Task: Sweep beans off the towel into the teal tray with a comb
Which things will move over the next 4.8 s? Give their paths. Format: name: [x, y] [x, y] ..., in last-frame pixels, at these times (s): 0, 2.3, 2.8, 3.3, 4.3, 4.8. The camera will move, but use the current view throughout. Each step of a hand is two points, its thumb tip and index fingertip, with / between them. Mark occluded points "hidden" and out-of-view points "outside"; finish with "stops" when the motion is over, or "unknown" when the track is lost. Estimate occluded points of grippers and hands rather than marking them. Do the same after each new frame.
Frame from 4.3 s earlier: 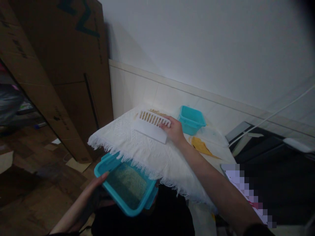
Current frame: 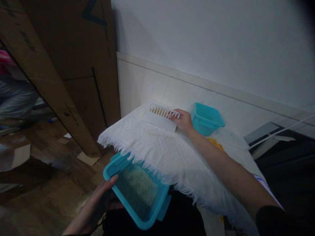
white plastic comb: [162, 117] [182, 144] [168, 132] [172, 122] [172, 132] [168, 148]
right hand: [165, 116]/[168, 114] [196, 147]/[189, 146] [175, 134]/[176, 133] [178, 121]/[181, 119] [180, 135]/[176, 133] [182, 153]/[172, 152]

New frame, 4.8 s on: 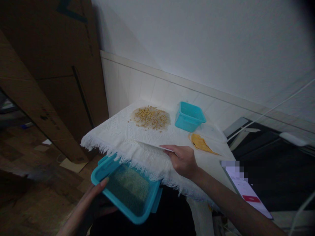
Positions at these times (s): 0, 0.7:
white plastic comb: [154, 146] [140, 139]
right hand: [167, 150]/[158, 149] [151, 139]/[146, 140]

